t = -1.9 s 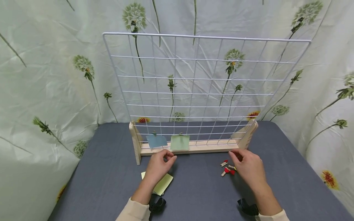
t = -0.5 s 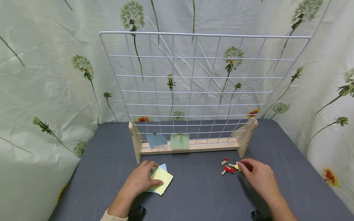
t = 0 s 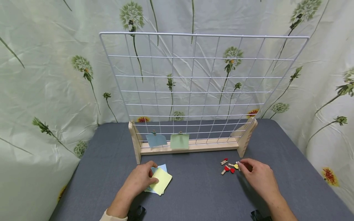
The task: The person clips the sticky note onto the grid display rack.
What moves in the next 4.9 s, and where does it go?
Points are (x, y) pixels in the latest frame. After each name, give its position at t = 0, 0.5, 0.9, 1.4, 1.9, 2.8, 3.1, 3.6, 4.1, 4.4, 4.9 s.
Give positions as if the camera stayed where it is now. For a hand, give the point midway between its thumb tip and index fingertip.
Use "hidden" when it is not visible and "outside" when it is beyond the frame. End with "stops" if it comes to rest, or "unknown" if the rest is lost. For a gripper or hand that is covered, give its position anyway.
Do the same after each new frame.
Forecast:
yellow sticky note: (160, 181) (161, 183) (164, 182) (173, 176) (181, 170) (189, 166) (190, 165) (192, 165) stops
left hand: (155, 176) (155, 174) (158, 174) (165, 171) (172, 166) (180, 164) (181, 163) (182, 162) stops
right hand: (239, 166) (241, 168) (243, 171) (239, 170) (235, 170) (235, 174) (235, 174) (234, 170) (236, 164) (237, 166) (237, 163)

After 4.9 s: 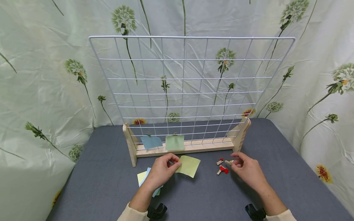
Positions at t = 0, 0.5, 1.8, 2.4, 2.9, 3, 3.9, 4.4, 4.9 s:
yellow sticky note: (188, 166) (190, 164) (195, 156) (196, 153) (197, 147) (197, 147) (197, 143) stops
wooden clip with yellow heart: (230, 162) (228, 159) (232, 156) (228, 153) (225, 152) (225, 151) (214, 141) (209, 137) (202, 134)
left hand: (179, 164) (181, 163) (186, 156) (188, 153) (188, 148) (189, 147) (189, 144) stops
right hand: (232, 163) (230, 164) (233, 157) (230, 155) (226, 153) (226, 152) (215, 142) (208, 136) (201, 134)

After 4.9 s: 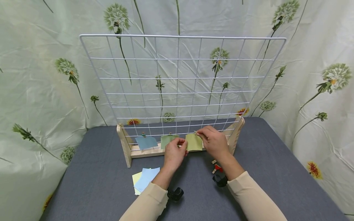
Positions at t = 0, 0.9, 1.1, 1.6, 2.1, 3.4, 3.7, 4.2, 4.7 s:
left hand: (186, 143) (186, 142) (186, 142) (187, 144) (187, 148) (182, 165) (178, 169) (167, 171) (152, 174)
right hand: (196, 133) (192, 132) (192, 132) (193, 133) (196, 137) (203, 152) (203, 153) (209, 157) (217, 164)

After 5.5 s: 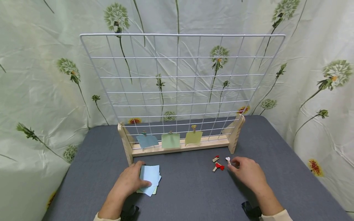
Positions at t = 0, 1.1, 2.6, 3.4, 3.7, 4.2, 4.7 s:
blue sticky note: (150, 177) (147, 175) (168, 172) (191, 167) (197, 165) (205, 157) (208, 151)
wooden clip with white heart: (228, 161) (228, 161) (231, 161) (232, 153) (231, 149) (230, 144) (228, 141)
left hand: (145, 175) (139, 167) (157, 168) (182, 164) (187, 165) (196, 161) (200, 155)
right hand: (229, 167) (230, 167) (230, 162) (232, 155) (231, 150) (230, 145) (230, 142)

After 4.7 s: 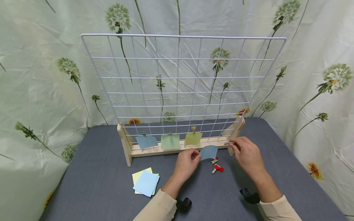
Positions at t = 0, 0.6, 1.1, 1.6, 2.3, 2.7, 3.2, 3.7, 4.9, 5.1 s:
blue sticky note: (209, 152) (211, 146) (213, 142) (214, 140) (216, 138) (216, 138) (217, 139) (215, 137) stops
wooden clip with white heart: (228, 143) (225, 141) (223, 138) (221, 134) (219, 131) stops
left hand: (199, 156) (201, 150) (204, 146) (206, 143) (207, 140) (208, 140) (209, 141) (209, 140) (205, 148) (204, 150)
right hand: (229, 144) (227, 142) (224, 139) (222, 135) (220, 132) (218, 131) (218, 131) (217, 130) (220, 134) (220, 136)

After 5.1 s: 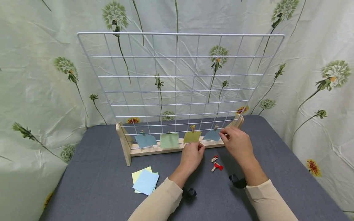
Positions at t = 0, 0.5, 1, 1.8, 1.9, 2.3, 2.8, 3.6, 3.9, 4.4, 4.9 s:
left hand: (203, 148) (200, 153) (198, 157) (190, 162) (188, 162) (177, 163) (169, 165) (148, 177) (142, 181) (137, 185) (135, 182)
right hand: (219, 134) (218, 139) (217, 143) (218, 147) (218, 147) (219, 148) (219, 152) (218, 161) (215, 162) (212, 163) (213, 166)

